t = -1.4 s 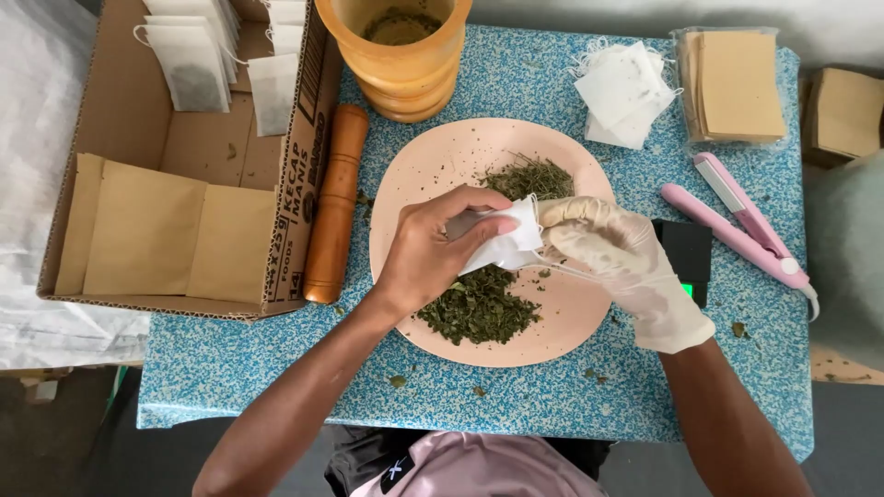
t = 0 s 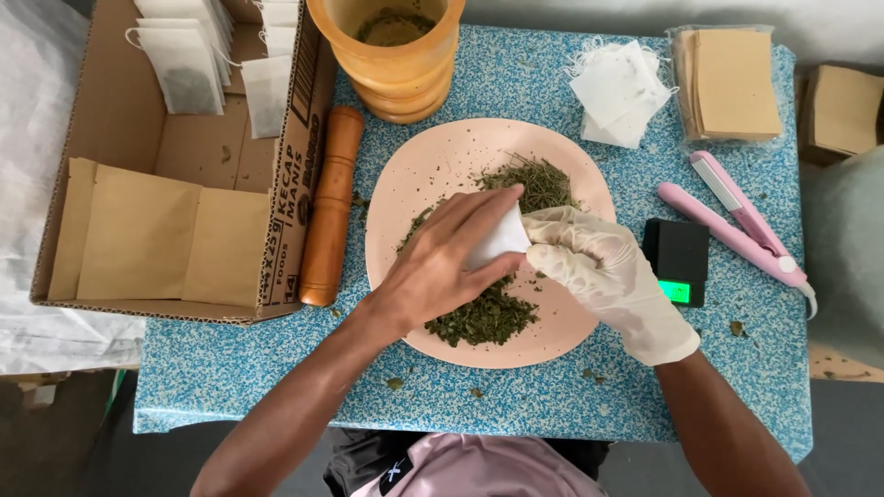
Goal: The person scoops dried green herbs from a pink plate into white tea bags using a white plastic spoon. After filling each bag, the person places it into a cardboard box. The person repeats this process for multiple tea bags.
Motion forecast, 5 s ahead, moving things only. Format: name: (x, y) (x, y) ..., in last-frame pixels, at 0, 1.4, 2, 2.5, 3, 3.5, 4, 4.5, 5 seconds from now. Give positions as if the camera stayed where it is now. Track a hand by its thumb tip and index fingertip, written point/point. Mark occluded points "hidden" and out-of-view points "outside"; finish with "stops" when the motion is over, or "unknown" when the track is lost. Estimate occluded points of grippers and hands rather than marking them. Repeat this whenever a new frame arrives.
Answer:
white drawstring tea bag: (503, 237) (508, 266) (514, 263) (478, 226) (450, 203) (450, 212) (462, 226) (465, 228) (473, 238)
white plastic spoon: hidden hidden hidden (547, 266) (544, 246) (588, 229) (564, 242) (568, 241) (597, 217)
left hand: (519, 260)/(515, 188) (529, 291)/(543, 236) (529, 288)/(535, 240) (504, 244)/(494, 185) (480, 230)/(462, 160) (482, 241)/(465, 174) (492, 263)/(470, 200) (495, 268)/(471, 198) (505, 285)/(482, 204)
right hand: (536, 255)/(528, 254) (522, 285)/(524, 285) (518, 285)/(512, 270) (538, 274)/(549, 255) (547, 260)/(539, 261) (580, 255)/(573, 225) (577, 234)/(553, 240) (585, 229)/(559, 231) (629, 200)/(603, 203)

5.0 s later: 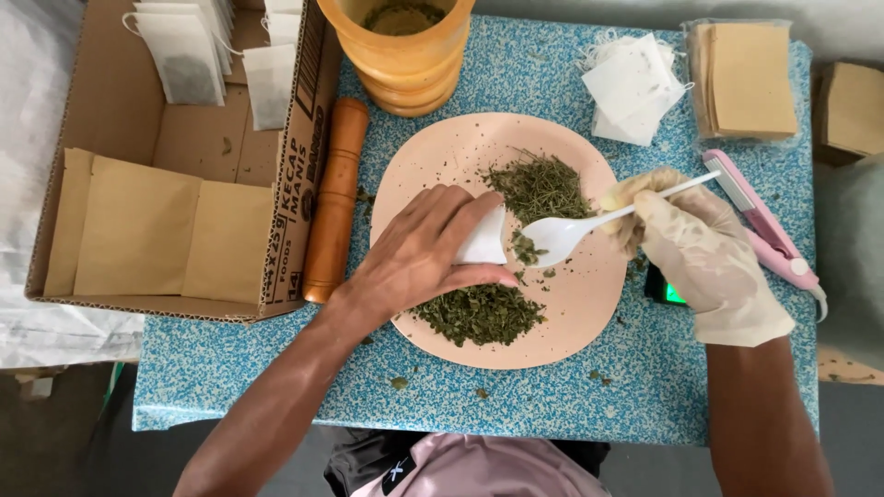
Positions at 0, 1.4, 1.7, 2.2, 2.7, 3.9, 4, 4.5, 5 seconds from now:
white plastic spoon: (610, 217) (539, 279) (642, 189) (540, 251) (570, 267) (620, 211) (617, 206) (593, 200) (509, 215)
left hand: (515, 286)/(494, 203) (509, 273)/(493, 199) (516, 276)/(493, 204) (508, 267)/(493, 198) (512, 268)/(489, 192) (513, 273)/(492, 195) (515, 276)/(494, 198) (517, 280)/(497, 203) (519, 286)/(491, 230)
right hand: (645, 200)/(618, 203) (518, 279)/(510, 249) (661, 176)/(633, 172) (557, 249)/(529, 249) (575, 251)/(562, 269) (651, 193)/(609, 204) (649, 188)/(607, 203) (607, 186)/(570, 199) (506, 209)/(516, 205)

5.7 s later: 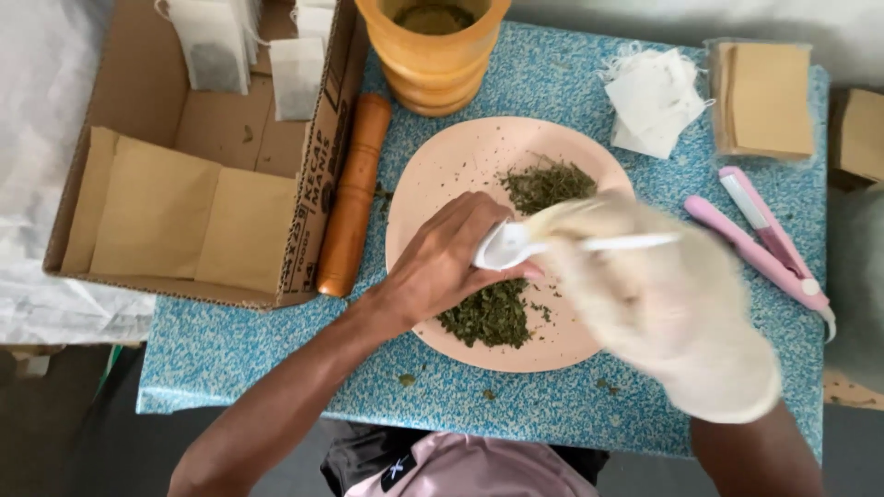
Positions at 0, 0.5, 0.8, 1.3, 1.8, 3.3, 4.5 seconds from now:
white drawstring tea bag: (495, 248) (481, 220) (483, 224) (480, 221) (484, 224) (492, 242) (489, 228)
white plastic spoon: (569, 244) (564, 266) (573, 269) (588, 271) (585, 259) (551, 214) (603, 270)
left hand: (530, 271)/(512, 215) (521, 248)/(493, 202) (522, 247)/(494, 207) (518, 246)/(487, 202) (520, 247)/(491, 206) (523, 251)/(498, 219) (515, 250)/(503, 166)
right hand: (556, 243)/(536, 223) (581, 259)/(552, 263) (591, 259)/(563, 258) (607, 264)/(580, 265) (597, 246)/(568, 256) (558, 208)/(529, 210) (605, 264)/(576, 244)

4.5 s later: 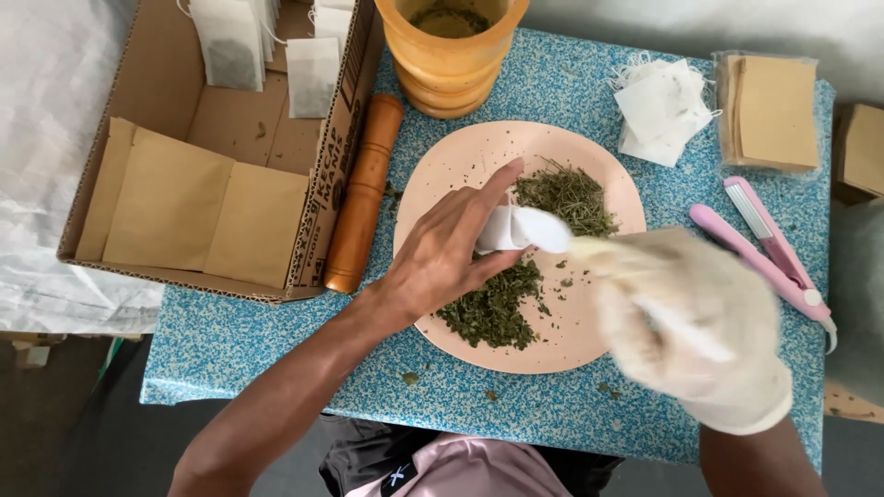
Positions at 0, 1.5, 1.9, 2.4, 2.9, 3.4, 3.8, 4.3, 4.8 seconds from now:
white drawstring tea bag: (497, 231) (492, 216) (501, 220) (510, 230) (507, 234) (501, 225) (492, 227) (489, 231) (497, 253)
white plastic spoon: (612, 273) (591, 230) (652, 207) (620, 184) (559, 191) (614, 238) (584, 273) (605, 291) (605, 291)
left hand: (522, 253)/(514, 170) (515, 237)/(500, 179) (522, 249)/(516, 167) (529, 262)/(523, 167) (531, 260)/(527, 168) (523, 250)/(519, 164) (518, 234)/(524, 186) (511, 226)/(513, 185) (513, 234)/(508, 208)
right hand: (613, 268)/(585, 248) (611, 225)/(583, 227) (677, 194)/(658, 200) (644, 186)/(612, 189) (554, 204)/(535, 207) (617, 251)/(594, 227) (598, 311)/(603, 281) (586, 361)/(579, 305) (500, 293)/(515, 235)

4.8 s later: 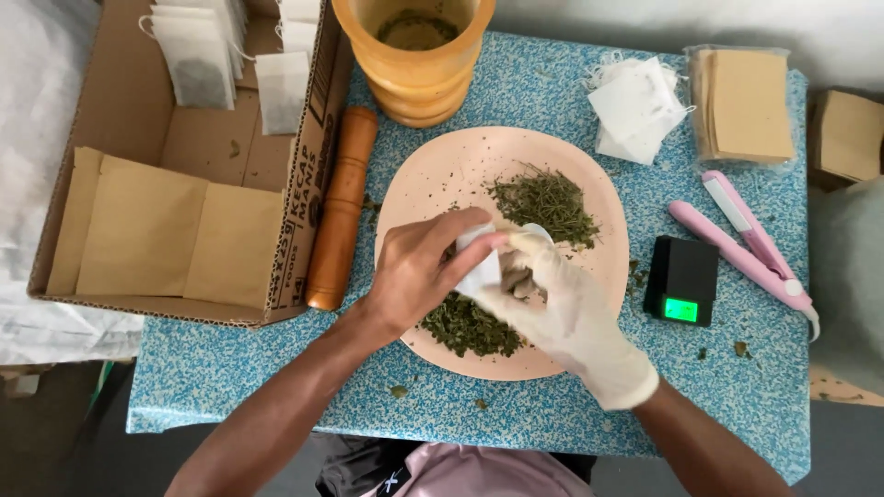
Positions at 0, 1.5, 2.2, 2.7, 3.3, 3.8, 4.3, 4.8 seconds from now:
white drawstring tea bag: (478, 262) (535, 236) (549, 237) (528, 236) (523, 225) (528, 232) (539, 226) (529, 233)
left hand: (492, 243)/(485, 217) (502, 252)/(517, 246) (494, 238)/(506, 228) (505, 248)/(505, 245) (503, 244)/(510, 236) (503, 246)/(511, 244) (505, 252)/(512, 247) (504, 253)/(504, 255)
right hand: (483, 302)/(495, 243) (531, 253)/(519, 227) (517, 262)/(517, 234) (525, 259)/(526, 234) (538, 252)/(529, 241) (528, 258)/(526, 248) (519, 263)/(523, 253) (516, 268)/(523, 246)

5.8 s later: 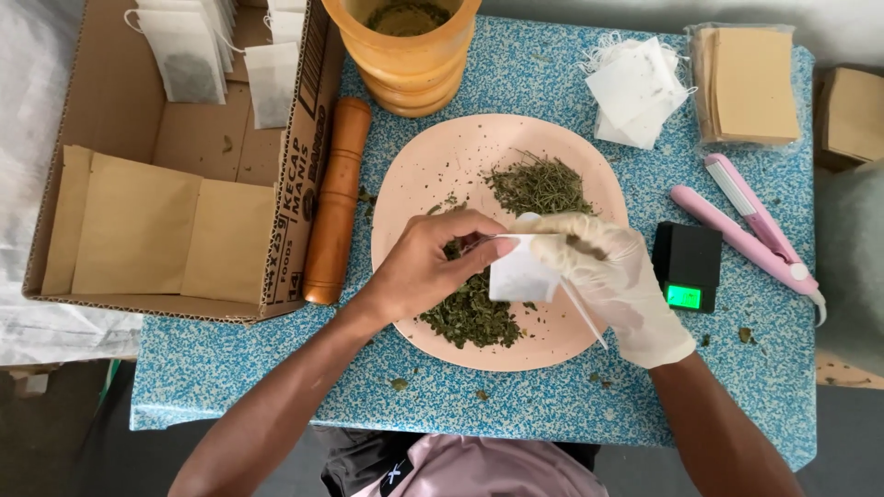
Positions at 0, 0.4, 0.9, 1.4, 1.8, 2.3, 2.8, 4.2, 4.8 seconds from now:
white drawstring tea bag: (525, 269) (549, 249) (639, 238) (703, 260) (703, 260) (703, 260) (720, 260) (212, 35) (279, 64)
left hand: (503, 244)/(517, 240) (491, 230)/(508, 234) (509, 254)/(520, 244) (505, 243)/(513, 224) (503, 241)/(513, 222) (501, 239)/(511, 221) (499, 241)/(512, 224) (224, 65)/(196, 38) (277, 88)/(256, 59)
right hand: (528, 254)/(529, 232) (549, 213)/(560, 209) (684, 218)/(671, 186) (751, 253)/(823, 219) (755, 251)/(782, 236) (755, 251)/(786, 228) (774, 249)/(809, 230) (198, 31)/(221, 22) (333, 42)/(316, 47)

